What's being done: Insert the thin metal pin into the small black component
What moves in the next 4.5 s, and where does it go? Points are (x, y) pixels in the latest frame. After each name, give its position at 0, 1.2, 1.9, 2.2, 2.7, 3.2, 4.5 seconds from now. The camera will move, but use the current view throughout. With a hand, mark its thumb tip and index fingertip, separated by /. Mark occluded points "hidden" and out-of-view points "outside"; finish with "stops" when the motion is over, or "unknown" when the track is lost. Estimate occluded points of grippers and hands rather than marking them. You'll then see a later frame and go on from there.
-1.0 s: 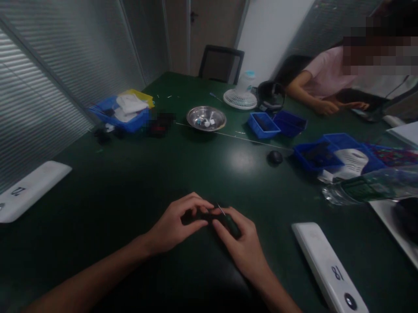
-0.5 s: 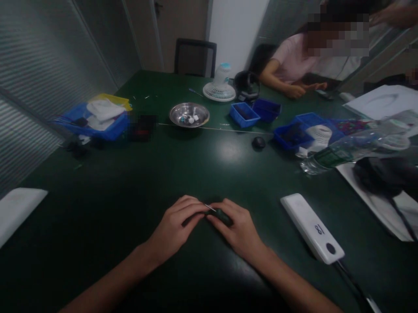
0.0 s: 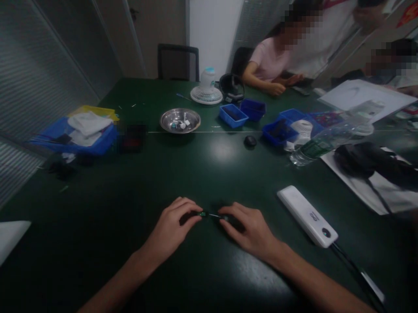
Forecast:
thin metal pin tool with dark handle: (226, 219) (214, 220) (221, 222) (218, 222) (217, 223) (223, 219) (230, 212)
small black component: (193, 216) (194, 221) (195, 220) (194, 220) (195, 222) (197, 220) (96, 186)
left hand: (200, 218)/(206, 215) (200, 222)/(205, 219) (198, 220)/(207, 214) (198, 220)/(205, 217) (200, 221)/(206, 218) (198, 223)/(205, 201) (92, 187)/(88, 183)
right hand: (224, 222)/(219, 214) (219, 226)/(213, 221) (222, 226)/(218, 225) (221, 226)/(216, 225) (220, 227)/(216, 226) (224, 221)/(219, 220) (229, 212)/(224, 213)

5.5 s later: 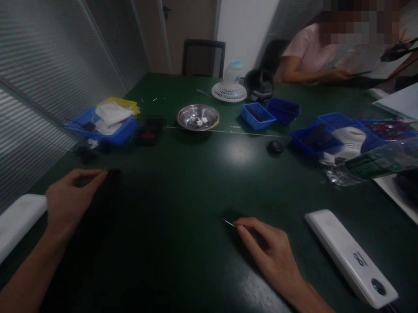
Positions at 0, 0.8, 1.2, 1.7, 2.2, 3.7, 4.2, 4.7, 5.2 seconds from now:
thin metal pin tool with dark handle: (242, 230) (243, 230) (241, 229) (231, 235) (223, 236) (247, 238) (246, 242) (249, 248) (248, 244)
small black component: (113, 175) (111, 174) (141, 180) (195, 223) (195, 229) (187, 254) (170, 268) (88, 209) (94, 194)
tiny green circuit board: (106, 170) (110, 171) (147, 191) (203, 222) (203, 228) hidden hidden hidden hidden
left hand: (106, 175)/(99, 173) (112, 175)/(105, 169) (143, 186)/(143, 178) (197, 225)/(206, 219) (198, 231)/(208, 227) (182, 258)/(195, 241) (174, 270)/(184, 249) (109, 209)/(113, 192) (102, 198)/(107, 179)
right hand: (241, 229)/(234, 229) (240, 229)/(234, 228) (238, 230)/(232, 227) (231, 242)/(223, 234) (226, 245)/(218, 237) (248, 244)/(239, 230) (249, 251)/(240, 234) stops

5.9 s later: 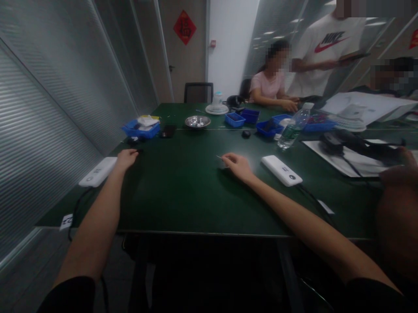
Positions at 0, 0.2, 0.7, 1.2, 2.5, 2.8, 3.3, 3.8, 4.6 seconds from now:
thin metal pin tool with dark handle: (224, 158) (224, 158) (224, 158) (224, 159) (222, 160) (220, 166) (216, 172) stops
small black component: (140, 152) (140, 152) (140, 152) (140, 152) (142, 152) (186, 159) (197, 171) (199, 173) (200, 174)
left hand: (138, 154)/(139, 152) (135, 155)/(138, 154) (140, 149)/(141, 148) (136, 148)/(137, 147) (146, 152)/(144, 150) (186, 161)/(188, 158) (202, 174)/(203, 171) (204, 176)/(206, 175) (206, 178)/(209, 176)
right hand: (224, 158)/(222, 160) (224, 158)/(222, 160) (224, 158)/(222, 160) (223, 158)/(221, 160) (222, 160)/(220, 161) (217, 168)/(215, 165) (215, 176)/(212, 172) (214, 178)/(211, 174) (213, 179)/(209, 176)

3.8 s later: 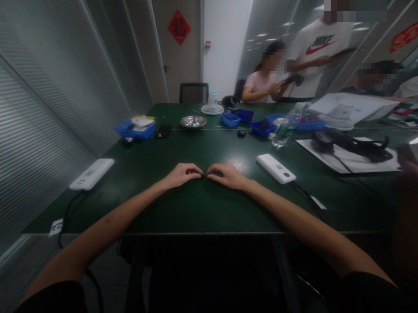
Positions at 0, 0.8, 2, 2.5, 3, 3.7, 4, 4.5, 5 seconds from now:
thin metal pin tool with dark handle: (212, 174) (211, 174) (215, 166) (216, 167) (216, 167) (215, 168) (215, 168) (214, 169) (214, 172)
small black component: (195, 173) (197, 174) (176, 162) (142, 155) (142, 155) (140, 155) (141, 155) (164, 154) (197, 172)
left hand: (201, 176)/(202, 174) (202, 178)/(205, 176) (175, 163)/(177, 160) (138, 160)/(131, 158) (135, 156)/(131, 155) (142, 156)/(139, 153) (142, 155)/(141, 154) (167, 157)/(166, 154) (200, 174)/(202, 173)
right hand: (210, 178)/(207, 174) (209, 179)/(206, 175) (213, 167)/(212, 167) (213, 168)/(213, 167) (213, 168)/(213, 167) (213, 170)/(212, 168) (213, 170)/(212, 168) (213, 171)/(212, 169) (213, 174)/(211, 172)

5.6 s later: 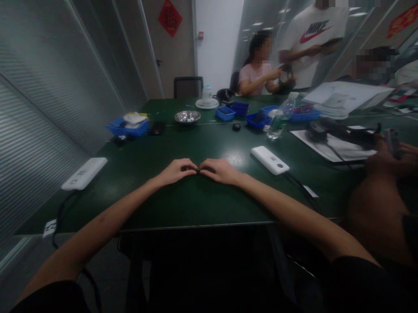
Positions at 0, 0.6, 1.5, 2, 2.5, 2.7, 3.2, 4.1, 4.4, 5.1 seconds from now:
thin metal pin tool with dark handle: (206, 169) (208, 165) (210, 165) stops
small black component: (191, 170) (195, 167) (193, 170) (193, 170) (162, 162) (151, 160) (128, 154) hidden hidden hidden
left hand: (196, 172)/(199, 170) (193, 170)/(199, 165) (186, 172)/(183, 172) (187, 171)/(189, 170) (197, 177)/(201, 179) (183, 166)/(186, 167) (129, 153)/(129, 152) (124, 149)/(122, 148) (128, 150)/(127, 149) (132, 152)/(135, 153)
right hand: (203, 173)/(200, 170) (205, 168)/(203, 166) (206, 166)/(206, 165) (206, 167)/(205, 165) (209, 162)/(209, 161) stops

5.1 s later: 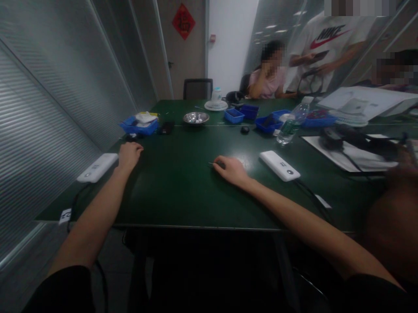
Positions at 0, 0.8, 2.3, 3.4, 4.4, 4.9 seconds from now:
small black component: hidden (136, 146) (195, 166) (196, 167) (186, 157) (146, 148)
left hand: (142, 149)/(144, 150) (137, 147)/(138, 144) (196, 169)/(199, 167) (199, 172)/(203, 164) (187, 161)/(192, 158) (147, 150)/(150, 147)

